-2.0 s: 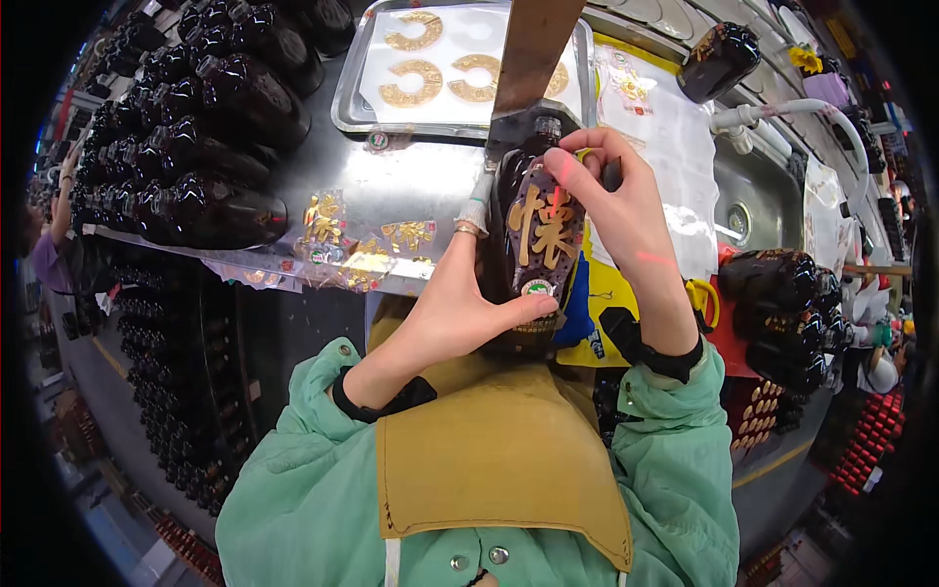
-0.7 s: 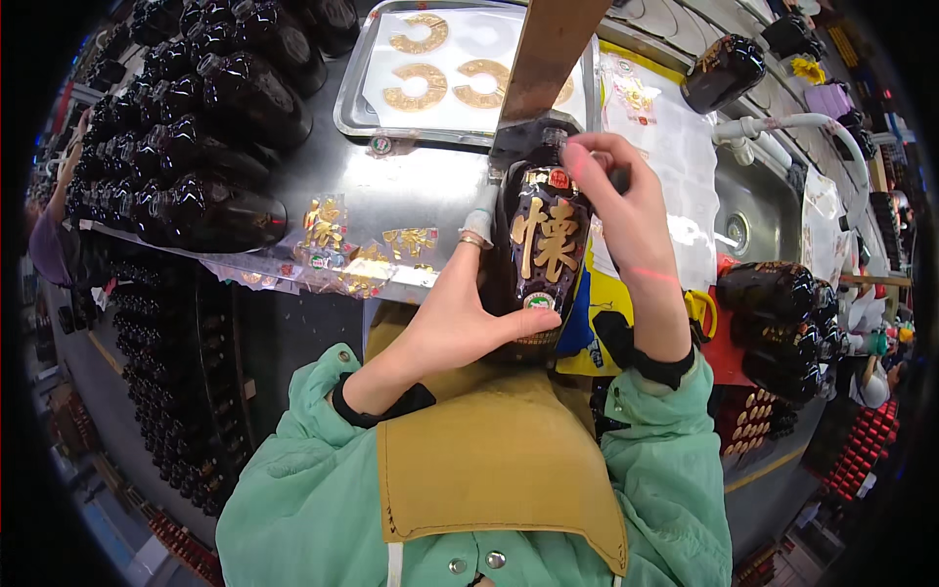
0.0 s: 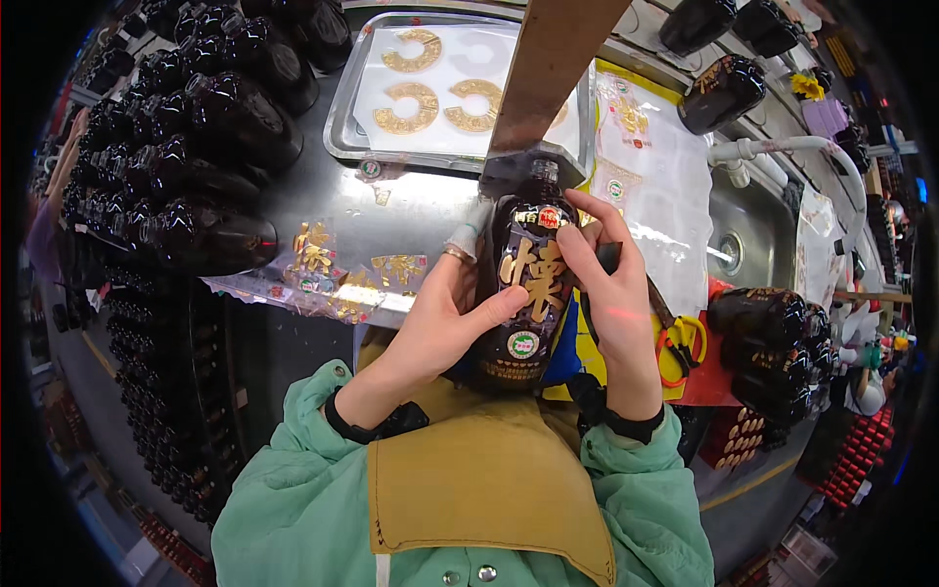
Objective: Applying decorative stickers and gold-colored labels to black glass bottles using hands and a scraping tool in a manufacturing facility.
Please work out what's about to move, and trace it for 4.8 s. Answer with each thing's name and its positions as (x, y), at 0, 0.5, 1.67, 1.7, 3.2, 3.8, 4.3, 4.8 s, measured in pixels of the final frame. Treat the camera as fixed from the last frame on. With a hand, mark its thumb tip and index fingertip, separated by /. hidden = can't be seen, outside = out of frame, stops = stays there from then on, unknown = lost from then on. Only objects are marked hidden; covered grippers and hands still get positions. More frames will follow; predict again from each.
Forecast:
dark green scraper: (607, 257) (607, 258) (604, 286) (604, 286) (618, 249) (546, 316) (510, 402) (614, 280)
right hand: (554, 235)/(563, 199) (549, 235)/(561, 202) (546, 289)/(577, 208) (547, 288)/(577, 208) (637, 247)/(625, 221) (559, 351)/(541, 347) (533, 406)/(539, 399) (592, 272)/(603, 248)

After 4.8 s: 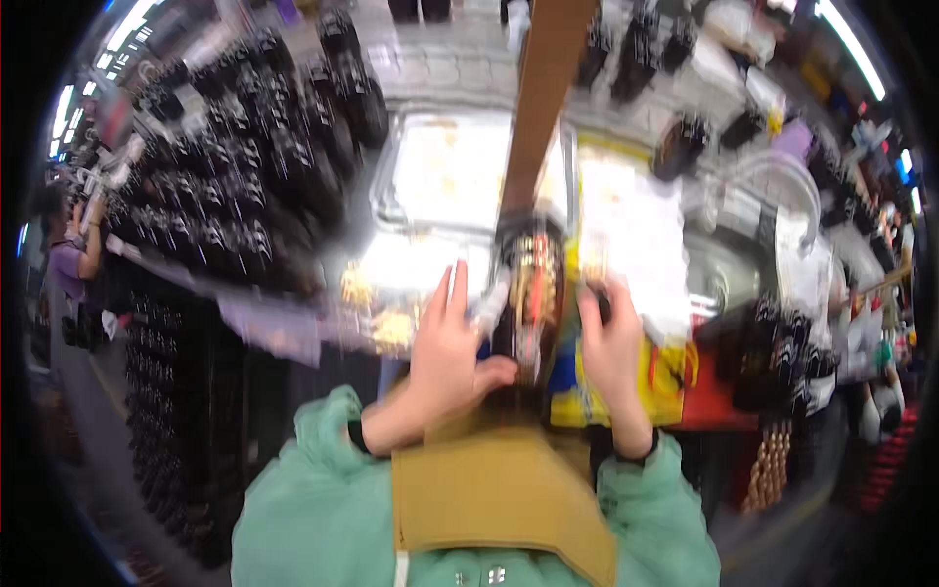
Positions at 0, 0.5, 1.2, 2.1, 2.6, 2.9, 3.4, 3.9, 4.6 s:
dark green scraper: (599, 301) (583, 295) (593, 255) (594, 260) (586, 262) (585, 263) (590, 265) (587, 266) (573, 260)
left hand: (531, 384)/(516, 294) (543, 366)/(537, 287) (537, 245)/(521, 235) (518, 238)/(526, 240) (529, 244)/(532, 245) (529, 246)/(535, 248) (523, 243)/(533, 247) (519, 245)/(526, 248) (549, 339)/(521, 272)
right hand: (581, 296)/(587, 278) (582, 297)/(586, 281) (574, 251)/(577, 243) (565, 246)/(566, 251) (553, 250)/(564, 259) (552, 250)/(566, 262) (561, 247)/(569, 261) (559, 251)/(567, 257) (568, 254)/(574, 241)

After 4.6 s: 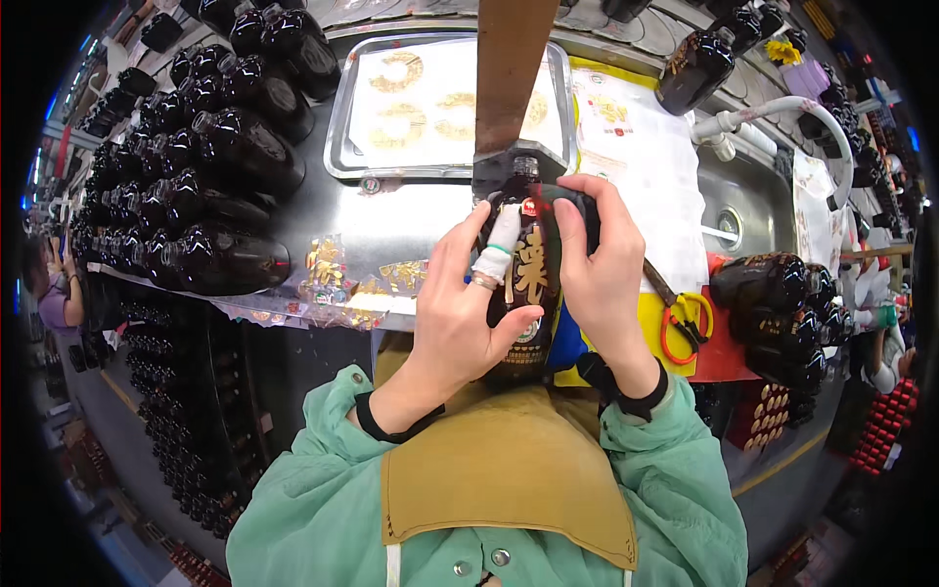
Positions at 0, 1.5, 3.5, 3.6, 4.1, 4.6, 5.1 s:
dark green scraper: (572, 210) hidden (608, 246) (614, 243) (610, 253) (604, 246) (583, 216)
left hand: (546, 313)/(505, 229) (485, 307)/(450, 232) (516, 359)/(519, 285) (514, 357)/(517, 285) (508, 345)/(533, 283) (522, 336)/(561, 266) (505, 334)/(487, 245)
right hand: (566, 204)/(573, 185) (547, 267)/(523, 256) (605, 235)/(610, 216) (617, 230)/(622, 213) (624, 236)/(627, 216) (621, 229)/(623, 209) (589, 201)/(596, 185)

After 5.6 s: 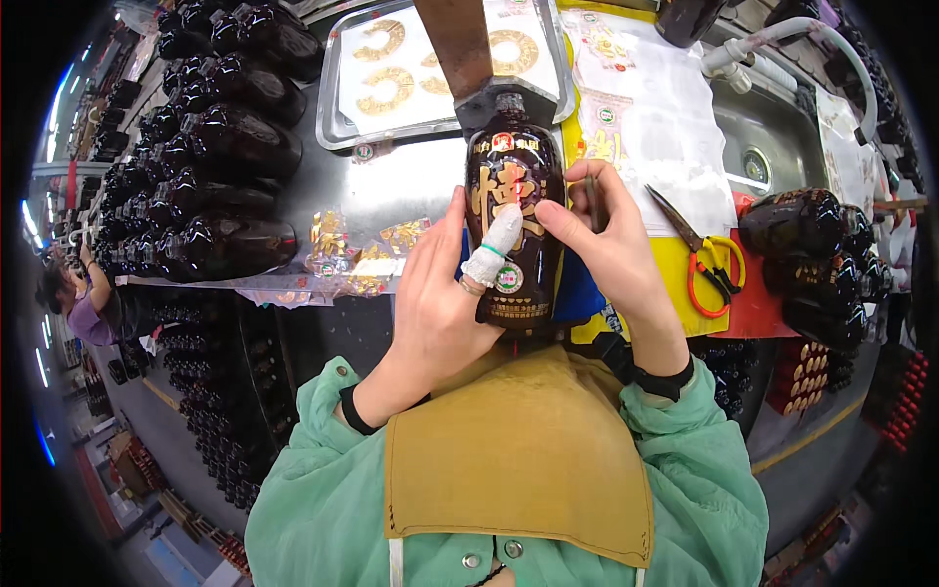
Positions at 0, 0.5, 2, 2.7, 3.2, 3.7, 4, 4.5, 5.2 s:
dark green scraper: (593, 200) (592, 199) (502, 137) (490, 173) (481, 247) (500, 235) (510, 229) (607, 177) (523, 117)
left hand: (505, 301)/(510, 219) (516, 301)/(530, 213) (523, 289)/(476, 198) (520, 299)/(482, 214) (514, 296)/(480, 209) (389, 168)/(469, 163) (436, 137)/(509, 151) (522, 235)/(471, 146) (399, 177)/(500, 162)
right hand: (542, 207)/(563, 179) (541, 212)/(564, 179) (523, 133)/(496, 110) (525, 177)/(500, 153) (503, 241)/(485, 220) (524, 305)/(497, 314) (550, 255)/(533, 250) (611, 182)/(606, 168) (555, 132)/(542, 113)

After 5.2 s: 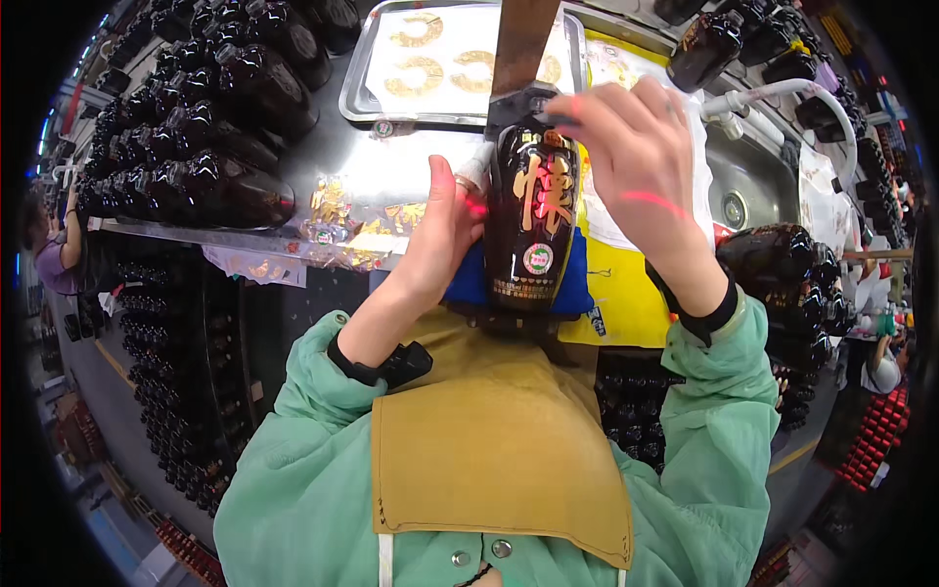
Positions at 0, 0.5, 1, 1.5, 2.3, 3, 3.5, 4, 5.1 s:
dark green scraper: (555, 117) (472, 333) (605, 163) (547, 115) (629, 180) hidden hidden (502, 372) (563, 145)
left hand: (432, 148)/(515, 159) (431, 133)/(506, 156) (517, 159)/(516, 145) (512, 163)/(512, 145) (543, 273)/(536, 168) (340, 217)/(435, 162) (379, 178)/(488, 178) (421, 148)/(510, 177) (537, 307)/(538, 203)
right hand: (579, 136)/(572, 117) (514, 304)/(506, 292) (610, 149)/(614, 132) (562, 114)/(559, 95) (638, 170)/(638, 142) (535, 238)/(511, 227) (515, 323)/(494, 308) (536, 348)/(518, 345) (575, 141)/(577, 114)

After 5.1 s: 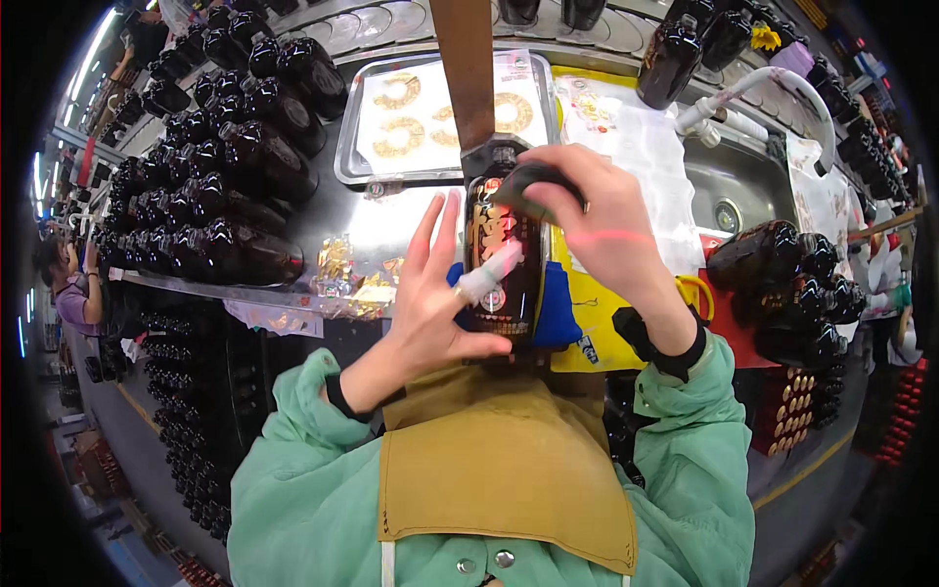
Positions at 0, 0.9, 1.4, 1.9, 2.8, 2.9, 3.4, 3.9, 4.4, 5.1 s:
black glass bottle with gold label: (503, 252) (509, 243) (508, 249) (536, 305) (674, 105) (688, 110) (672, 87) (678, 104) stops
dark green scraper: (528, 188) (541, 260) (547, 301) (655, 222) hidden hidden hidden (720, 239) (662, 257) (619, 261)
plain black glass bottle: (315, 79) (315, 79) (315, 79) (315, 79) (315, 79) (315, 79) (315, 79) (315, 79) (322, 89) (279, 76)
left hand: (522, 340)/(512, 244) (501, 328)/(455, 241) (480, 330)/(457, 234) (553, 316)/(548, 270) (451, 258)/(413, 184) (438, 248)/(403, 183) (439, 25)/(398, 13) outside (352, 50)/(338, 40) (336, 69)/(260, 28)
right hand: (539, 182)/(538, 156) (515, 302)/(499, 298) (558, 323)/(549, 302) (594, 221)/(609, 201) (703, 65)/(711, 74) (706, 69)/(712, 76) (701, 50)/(714, 52) (696, 221)/(698, 221) (641, 229)/(645, 229) (568, 243)/(579, 218)

